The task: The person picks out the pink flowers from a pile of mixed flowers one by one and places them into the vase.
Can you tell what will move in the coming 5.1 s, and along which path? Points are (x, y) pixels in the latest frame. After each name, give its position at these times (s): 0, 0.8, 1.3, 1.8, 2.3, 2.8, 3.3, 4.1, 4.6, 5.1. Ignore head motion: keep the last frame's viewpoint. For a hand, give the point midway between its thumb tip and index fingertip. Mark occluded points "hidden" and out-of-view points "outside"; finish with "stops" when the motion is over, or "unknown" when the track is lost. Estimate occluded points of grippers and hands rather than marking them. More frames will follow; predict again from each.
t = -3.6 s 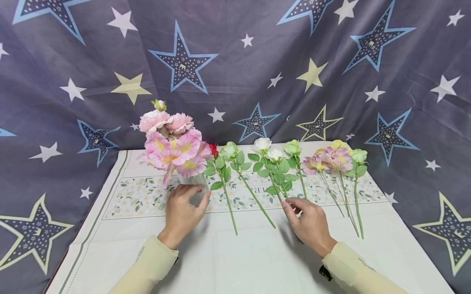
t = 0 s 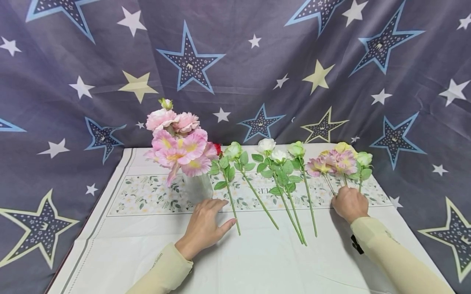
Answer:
pink and yellow iris flower: (319, 167) (317, 166) (310, 161) (306, 153) (300, 148) (292, 148) (283, 150) (269, 156) (257, 161) (251, 164)
left hand: (227, 210) (227, 210) (227, 209) (229, 208) (231, 205) (234, 202) (237, 199) (244, 198) (251, 195) (256, 191)
right hand: (332, 200) (330, 196) (323, 192) (314, 189) (305, 189) (295, 190) (287, 194) (274, 200) (268, 204) (265, 207)

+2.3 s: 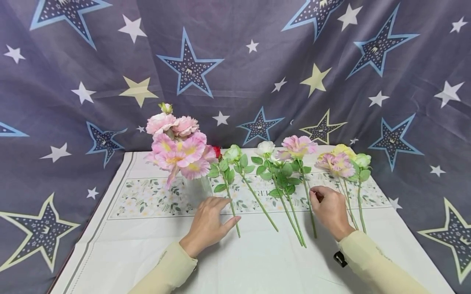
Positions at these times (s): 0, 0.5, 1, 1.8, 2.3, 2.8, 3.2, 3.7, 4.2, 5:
pink and yellow iris flower: (298, 150) (290, 150) (281, 152) (267, 158) (256, 162) (250, 166) (246, 170) (246, 172) (243, 172) (224, 165)
left hand: (230, 207) (233, 204) (236, 202) (243, 200) (251, 197) (255, 193) (255, 194) (255, 195) (246, 190) (220, 179)
right hand: (304, 190) (294, 192) (286, 196) (273, 202) (267, 206) (264, 208) (262, 212) (260, 212) (264, 208) (269, 204)

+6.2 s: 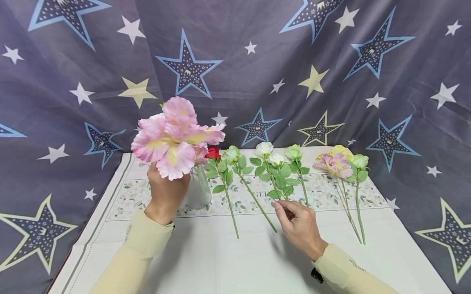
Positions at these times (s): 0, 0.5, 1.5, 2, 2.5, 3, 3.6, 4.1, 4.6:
pink and yellow iris flower: (177, 143) (171, 141) (193, 149) (191, 156) (189, 160) stops
left hand: (175, 157) (170, 157) (183, 158) (185, 162) (184, 168) (187, 177) (203, 185) (215, 194) (225, 203)

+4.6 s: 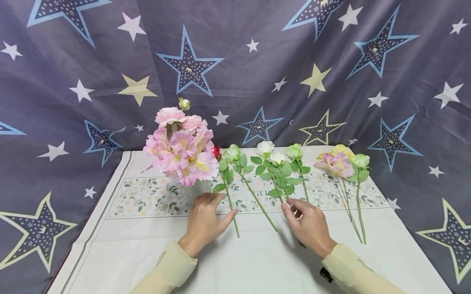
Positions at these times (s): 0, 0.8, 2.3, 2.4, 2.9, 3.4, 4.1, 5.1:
pink and yellow iris flower: (335, 167) (335, 167) (335, 167) (335, 167) (335, 167) (334, 166) (328, 164) (307, 152)
right hand: (278, 202) (286, 202) (329, 190) (331, 191) (338, 203) (341, 206) (334, 202) (311, 195)

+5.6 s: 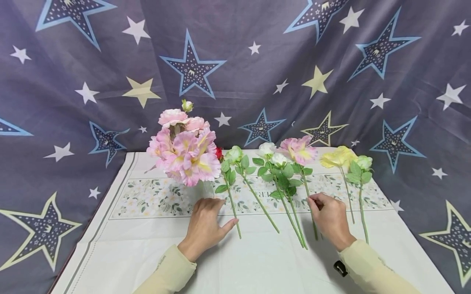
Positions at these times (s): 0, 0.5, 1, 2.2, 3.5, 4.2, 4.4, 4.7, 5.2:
pink and yellow iris flower: (298, 154) (290, 155) (281, 157) (252, 165) (249, 169) (240, 158) (235, 152) (225, 143) (212, 136)
left hand: (225, 210) (227, 210) (231, 209) (249, 207) (254, 199) (240, 184) (232, 178) (225, 168) (212, 163)
right hand: (301, 199) (292, 201) (282, 202) (259, 212) (254, 216) (262, 214) (263, 213) (264, 212) (268, 209)

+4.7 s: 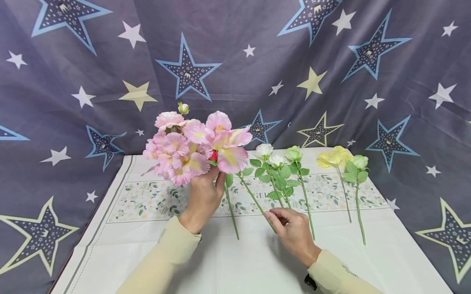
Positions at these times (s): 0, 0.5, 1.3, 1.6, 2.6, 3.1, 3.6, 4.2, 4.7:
pink and yellow iris flower: (221, 145) (208, 137) (178, 121) (173, 119) (157, 109) (167, 118) (188, 133) (191, 138) (193, 140)
left hand: (221, 169) (208, 165) (185, 157) (181, 151) (168, 148) (175, 155) (183, 165) stops

